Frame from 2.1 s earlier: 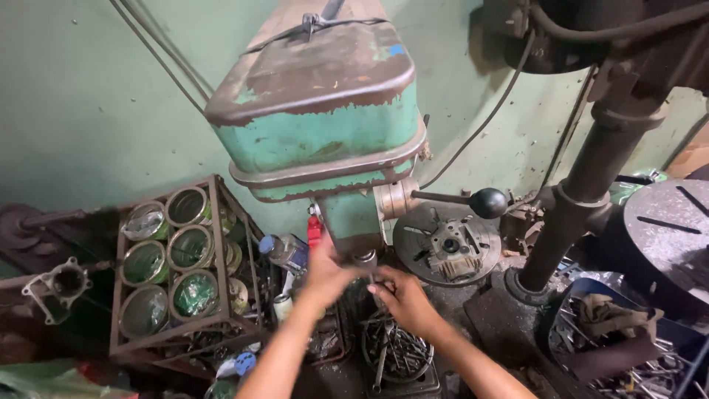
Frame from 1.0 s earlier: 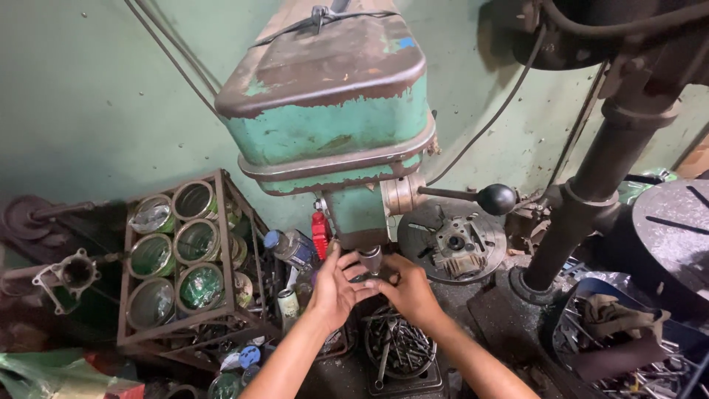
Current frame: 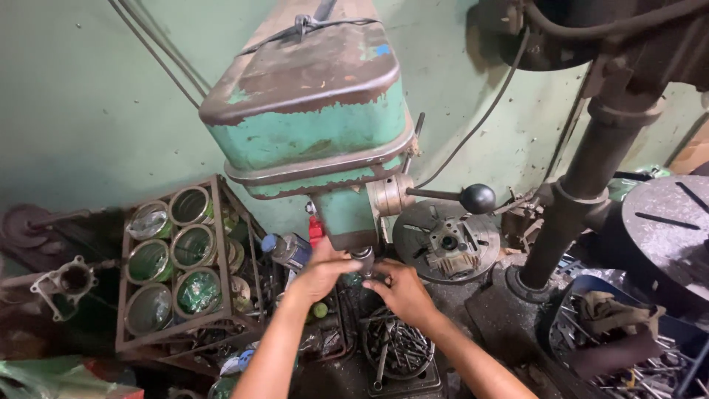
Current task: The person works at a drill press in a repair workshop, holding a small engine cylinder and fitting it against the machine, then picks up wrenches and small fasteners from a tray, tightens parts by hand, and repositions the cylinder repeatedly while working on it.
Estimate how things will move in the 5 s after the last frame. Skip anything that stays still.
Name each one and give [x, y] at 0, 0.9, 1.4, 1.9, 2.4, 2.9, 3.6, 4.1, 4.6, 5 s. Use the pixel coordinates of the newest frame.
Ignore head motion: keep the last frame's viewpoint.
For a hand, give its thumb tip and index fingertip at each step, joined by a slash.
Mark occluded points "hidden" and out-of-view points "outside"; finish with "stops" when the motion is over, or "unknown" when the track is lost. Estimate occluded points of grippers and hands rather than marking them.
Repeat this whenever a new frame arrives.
steel T-handle chuck key: hidden hidden [390, 300] [384, 299] [371, 285] [371, 287] [365, 284] [369, 277] stops
left hand: [353, 260]/[356, 216] [383, 240]/[375, 248] [370, 300]/[368, 293] [372, 310]/[370, 305] [367, 300]/[366, 288] [371, 293]/[370, 289] [362, 280]/[369, 285] [371, 283]/[373, 287] [375, 286]/[372, 289] [368, 281]/[360, 294]
right hand: [365, 284]/[368, 271] [374, 284]/[372, 270] [398, 314]/[393, 294] [389, 321]/[388, 306] [371, 276]/[380, 261] [368, 251]/[376, 222] [385, 236]/[370, 233] [387, 243]/[373, 238] [380, 242]/[356, 245] [379, 240]/[361, 250]

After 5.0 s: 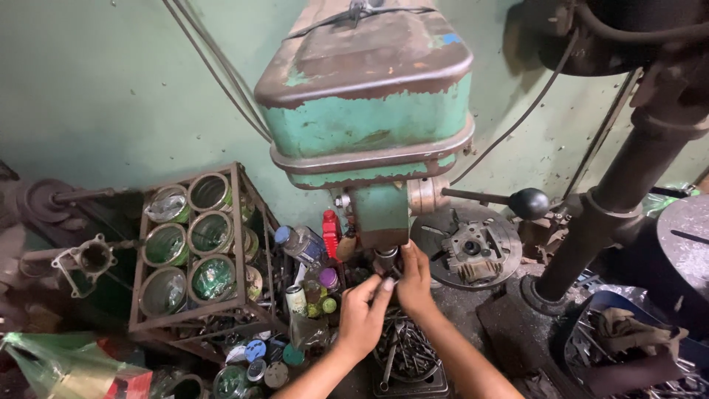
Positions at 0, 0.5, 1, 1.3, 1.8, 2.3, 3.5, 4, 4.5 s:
steel T-handle chuck key: [391, 277] [393, 275] [391, 279] [391, 276] [392, 269] [390, 268] [402, 332] hidden hidden
left hand: [393, 283]/[383, 295] [391, 281]/[383, 290] [286, 319]/[294, 296] [365, 247]/[324, 231] [339, 268]/[294, 242] [333, 263]/[316, 245] [406, 333]/[403, 331] [463, 271]/[453, 252] [461, 249]/[450, 236]
right hand: [405, 242]/[385, 250] [405, 254]/[383, 254] [412, 248]/[389, 245] [410, 247]/[392, 243] [412, 251]/[388, 242] [406, 256]/[388, 264] [537, 228]/[528, 220] [486, 262]/[485, 242] [470, 251]/[485, 235]

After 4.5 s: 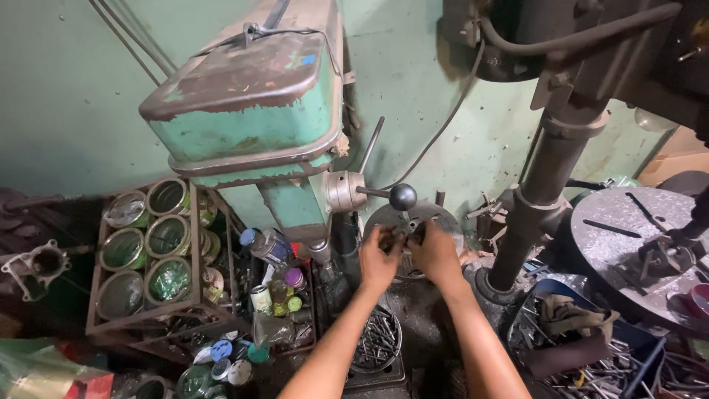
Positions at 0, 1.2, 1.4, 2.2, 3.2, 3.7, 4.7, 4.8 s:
small tan oil squeeze bottle: [304, 246] [304, 246] [304, 246] [311, 250] [243, 262] [243, 264] [248, 261] [250, 261]
pair of thin engine valves: hidden hidden hidden [333, 304] [310, 272] stops
left hand: [402, 241]/[392, 230] [347, 333]/[340, 336] [329, 307]/[327, 307] [317, 260]/[309, 255] [258, 266]/[226, 241] [257, 269]/[221, 242] [263, 267]/[224, 234] [263, 267]/[224, 234]
right hand: [413, 243]/[427, 226] [349, 359]/[344, 352] [342, 332]/[336, 328] [333, 310]/[330, 306] [314, 290]/[311, 282] stops

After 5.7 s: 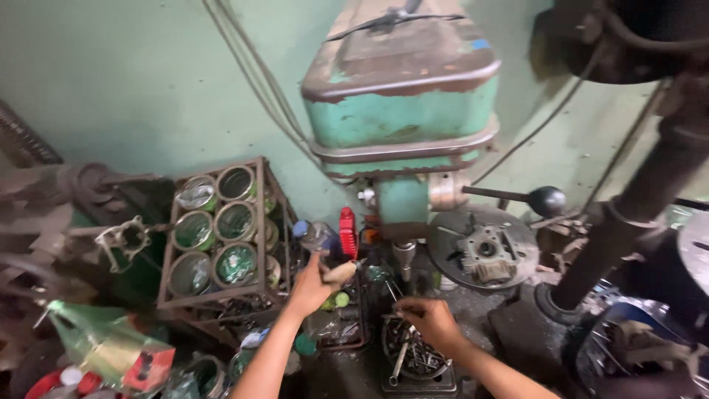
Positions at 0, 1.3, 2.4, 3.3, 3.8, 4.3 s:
finned aluminium engine cylinder head: [485, 255] [484, 246] [504, 320] [499, 324] [507, 331] [500, 332]
small tan oil squeeze bottle: [340, 273] hidden [380, 247] stops
pair of thin engine valves: [394, 294] [534, 259] [524, 341] [500, 332] hidden hidden
left hand: [338, 282]/[321, 250] [503, 277]/[448, 254] [495, 355]/[477, 279] [480, 360]/[480, 289] [485, 362]/[485, 295] [478, 365]/[485, 299]
right hand: [399, 313]/[397, 305] [551, 277]/[548, 262] [545, 379]/[525, 357] [528, 370]/[509, 346] [519, 345]/[537, 319] [504, 346]/[530, 301]

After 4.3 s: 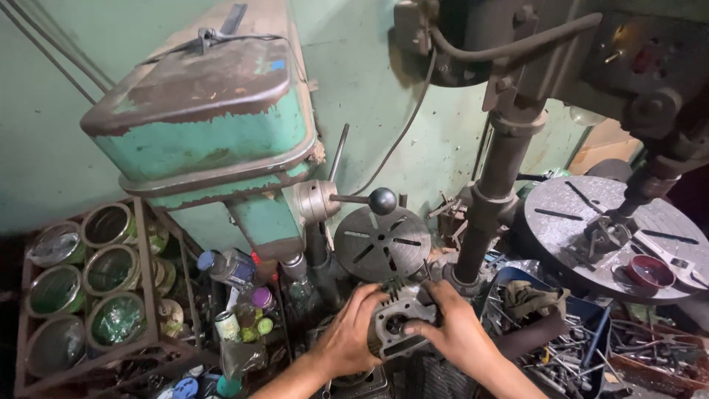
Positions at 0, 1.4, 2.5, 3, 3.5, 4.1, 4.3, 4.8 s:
finned aluminium engine cylinder head: [402, 320] [403, 310] [406, 320] [399, 293] [516, 315] [621, 372] [628, 375] [595, 364]
small dark red cup: [649, 274] [649, 274] [649, 274] [649, 274] [649, 274] [649, 274] [649, 274] [663, 288]
left hand: [390, 356]/[384, 293] [394, 340]/[384, 278] [401, 347]/[390, 290] [410, 339]/[372, 267] [485, 339]/[499, 276] [612, 382]/[675, 329] [687, 324]/[694, 276] [655, 290]/[660, 269]
right hand: [407, 332]/[422, 285] [412, 335]/[404, 327] [406, 323]/[420, 276] [436, 298]/[456, 266] [564, 304]/[513, 288] [682, 392]/[622, 345] outside/[630, 360] [626, 367]/[580, 347]

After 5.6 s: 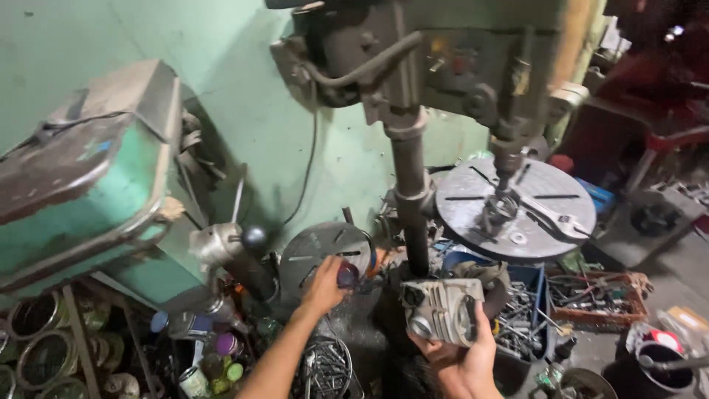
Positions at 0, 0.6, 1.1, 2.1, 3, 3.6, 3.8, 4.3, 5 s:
finned aluminium engine cylinder head: [443, 310] [420, 310] [424, 315] [408, 330] [411, 332] [409, 329] [411, 328] [415, 312] [408, 324]
left hand: [350, 294]/[344, 264] [351, 293]/[348, 277] [350, 291]/[345, 279] [383, 322]/[392, 299] [382, 335]/[397, 298] [387, 349]/[395, 290] [393, 368]/[397, 295] [395, 345]/[391, 275] [384, 278]/[400, 279]
right hand: [479, 302]/[449, 290] [458, 303]/[426, 287] [465, 309]/[434, 291] [443, 319]/[409, 309] [443, 320]/[411, 308] [447, 316]/[411, 304] [448, 316]/[413, 304] [455, 306]/[424, 295] [437, 330]/[389, 317]

